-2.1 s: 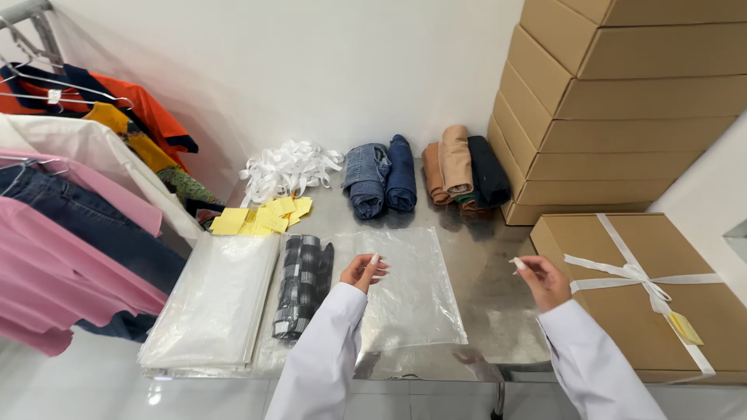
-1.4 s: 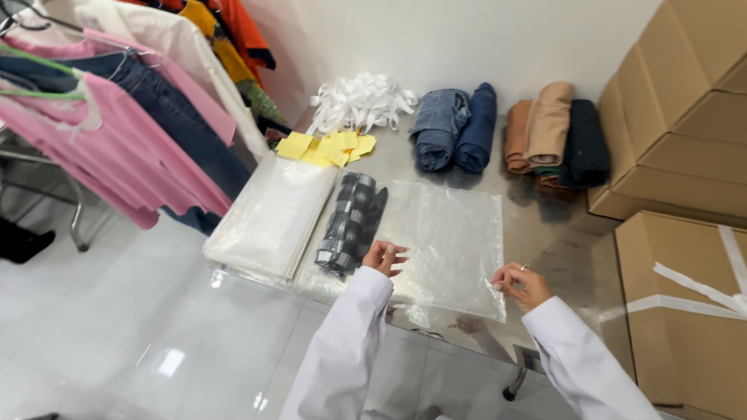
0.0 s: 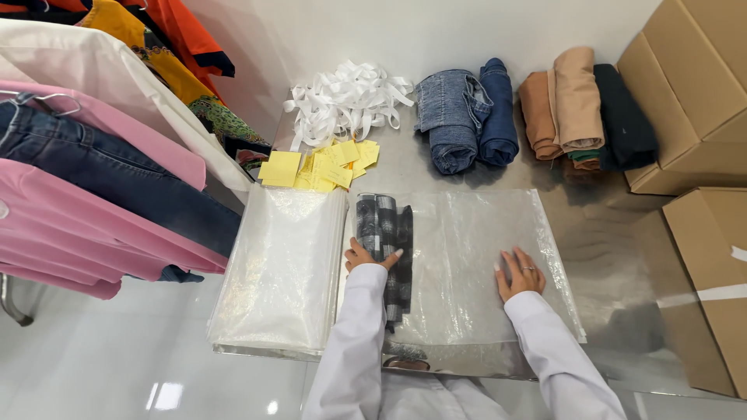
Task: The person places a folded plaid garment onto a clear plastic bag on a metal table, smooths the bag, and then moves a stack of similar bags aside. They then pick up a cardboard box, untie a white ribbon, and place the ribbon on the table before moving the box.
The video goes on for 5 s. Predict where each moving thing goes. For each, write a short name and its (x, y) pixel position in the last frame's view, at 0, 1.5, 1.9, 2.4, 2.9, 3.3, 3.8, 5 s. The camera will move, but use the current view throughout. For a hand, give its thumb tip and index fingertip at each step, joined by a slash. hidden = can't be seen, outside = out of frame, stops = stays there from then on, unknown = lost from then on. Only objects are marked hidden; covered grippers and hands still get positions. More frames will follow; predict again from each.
rolled black-and-white plaid garment: (384, 254) (408, 252) (408, 252) (408, 252) (408, 252) (408, 252) (401, 255) (400, 262)
clear plastic zip bag: (455, 268) (464, 263) (474, 263) (466, 261) (471, 268) (467, 266) (459, 273) (457, 268)
left hand: (399, 253)/(353, 240) (486, 292)/(477, 272) (492, 286)/(478, 280) (483, 265)/(482, 269) (425, 261)/(424, 262) (383, 264)/(363, 258) (390, 260)/(363, 258) (379, 266)/(375, 276)
right hand: (497, 268)/(502, 251) (564, 268)/(531, 266) (524, 299)/(505, 282) (502, 280)/(491, 280) (443, 241)/(439, 245) (432, 234)/(429, 239) (418, 233)/(438, 212) (384, 261)/(394, 241)

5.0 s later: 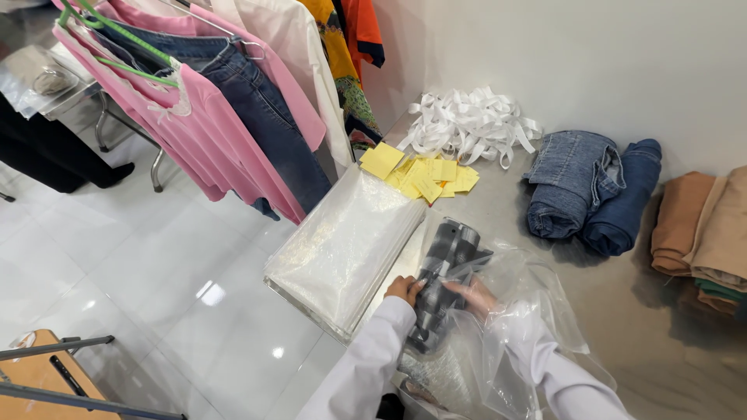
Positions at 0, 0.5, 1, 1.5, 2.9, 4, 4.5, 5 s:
rolled black-and-white plaid garment: (446, 283) (447, 285) (450, 292) (497, 314) outside outside (590, 408) (589, 403)
clear plastic zip bag: (500, 321) (500, 312) (496, 315) (522, 329) (494, 344) (483, 340) (494, 337) (490, 338)
left hand: (425, 280)/(417, 286) (425, 285)/(424, 291) (430, 285)/(413, 291) (437, 275)/(417, 276) (410, 278)/(395, 275) (488, 347)/(466, 308) (397, 312)/(384, 291) (369, 304)/(366, 306)
right hand: (432, 276)/(450, 264) (442, 282)/(432, 286) (427, 297)/(427, 284) (476, 281)/(476, 294) outside/(674, 411) (662, 415)/(677, 407) (560, 369)/(580, 364) (577, 371)/(587, 366)

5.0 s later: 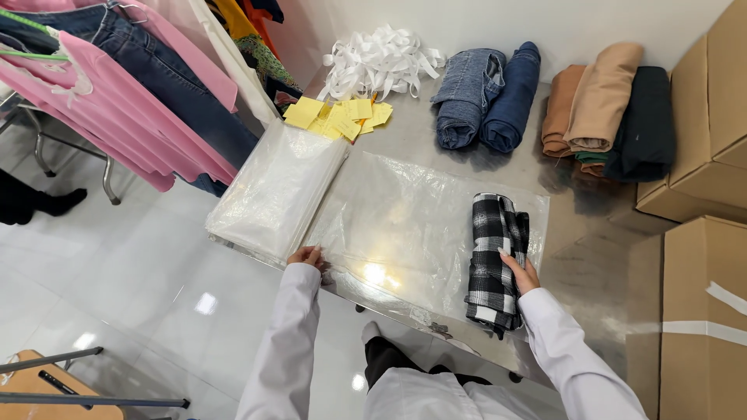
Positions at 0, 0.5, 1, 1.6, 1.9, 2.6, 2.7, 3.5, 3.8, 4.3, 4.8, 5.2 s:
rolled black-and-white plaid garment: (496, 262) (499, 261) (496, 262) (496, 264) (495, 264) (399, 255) (395, 255) (500, 245) (502, 249) (500, 248) (472, 220) (477, 225)
left hand: (321, 243)/(320, 246) (317, 246)/(318, 254) (334, 242)/(327, 242) (421, 258)/(408, 236) (390, 258)/(378, 237) (364, 250)/(355, 234) (363, 250)/(355, 233) (454, 253)/(445, 231) (391, 226)/(382, 207) (370, 223)/(361, 208) (361, 242)/(354, 221) (430, 235)/(426, 211)
right hand: (496, 249)/(510, 248) (500, 247)/(511, 245) (498, 252)/(511, 252) (493, 250)/(508, 249) (493, 252)/(511, 250) (383, 251)/(409, 233) (381, 250)/(403, 235) (488, 232)/(518, 231) (490, 232)/(517, 233) (483, 234)/(518, 238) (460, 205)/(491, 207) (466, 212)/(493, 216)

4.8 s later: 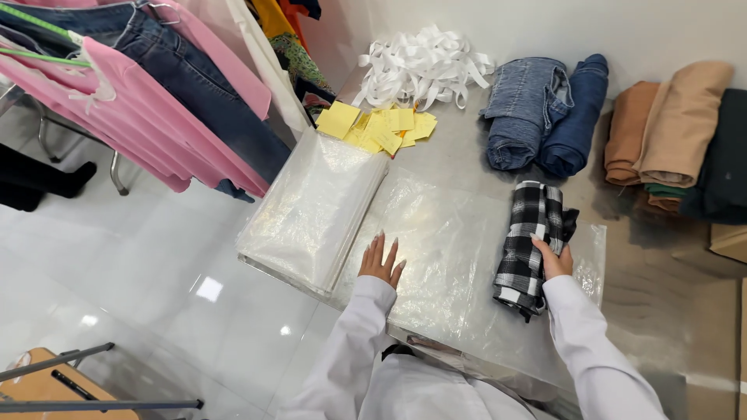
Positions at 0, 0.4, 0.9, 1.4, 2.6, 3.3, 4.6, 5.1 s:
rolled black-and-white plaid garment: (532, 249) (534, 253) (533, 253) (527, 240) (592, 176) (574, 89) (581, 91) (581, 91)
left hand: (405, 264)/(397, 240) (477, 256)/(472, 229) (428, 206)/(418, 187) (441, 211)/(432, 187) (472, 233)/(465, 213) (460, 200)/(452, 184) (405, 269)/(399, 247) (400, 270)/(396, 249)
right hand: (522, 234)/(552, 234) (526, 239)/(551, 242) (519, 229)/(557, 239) (506, 245)/(556, 252) (611, 173)/(627, 163) (577, 95)/(593, 94) (478, 266)/(490, 245) (500, 313)/(513, 292)

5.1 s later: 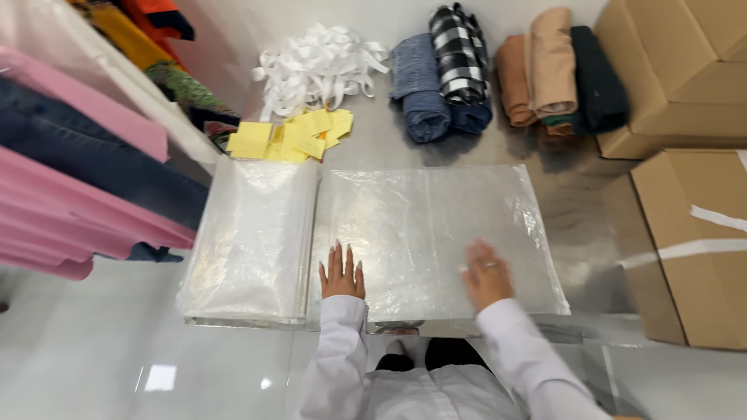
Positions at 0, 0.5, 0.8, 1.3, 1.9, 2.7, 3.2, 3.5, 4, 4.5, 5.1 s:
left hand: (362, 265)/(350, 247) (364, 265)/(352, 248) (363, 265)/(352, 247) (363, 264)/(351, 244) (435, 225)/(425, 204) (381, 198)/(362, 183) (383, 198)/(363, 183) (467, 202)/(457, 178) (378, 185)/(363, 171) (375, 222)/(351, 210) (364, 249)/(351, 230)
right hand: (462, 269)/(467, 246) (513, 268)/(522, 245) (459, 249)/(465, 232) (482, 214)/(485, 193) (495, 212)/(501, 191) (414, 204)/(413, 180) (496, 190)/(507, 170) (495, 193)/(507, 173) (494, 192)/(506, 172) (459, 216)/(464, 195) (427, 254)/(425, 230)

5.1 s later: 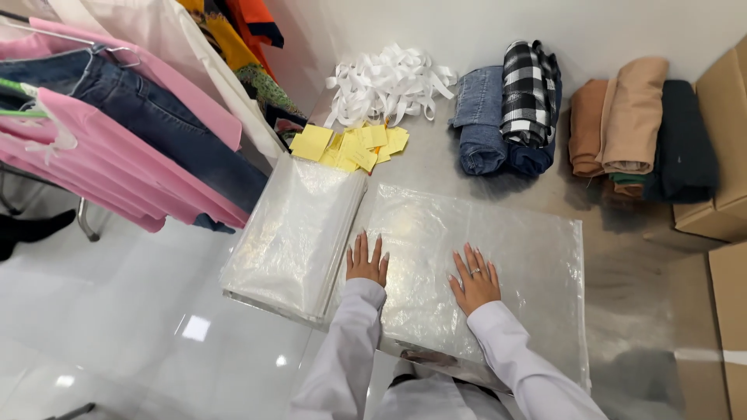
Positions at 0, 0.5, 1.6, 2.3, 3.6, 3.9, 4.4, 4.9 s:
clear plastic zip bag: (467, 280) (467, 280) (506, 268) (506, 280) (525, 281) (526, 284) (522, 291) (522, 291)
left hand: (389, 257)/(381, 237) (381, 252)/(371, 235) (516, 273)/(500, 269) (492, 279)/(488, 267) (504, 295)/(494, 271) (505, 298)/(494, 273) (500, 258)/(494, 238) (495, 227)/(487, 210)
right hand: (449, 277)/(453, 253) (496, 281)/(501, 260) (547, 295)/(546, 279) (531, 278)/(534, 274) (565, 284)/(580, 273) (556, 265)/(571, 243) (547, 268)/(565, 246) (536, 258)/(553, 243)

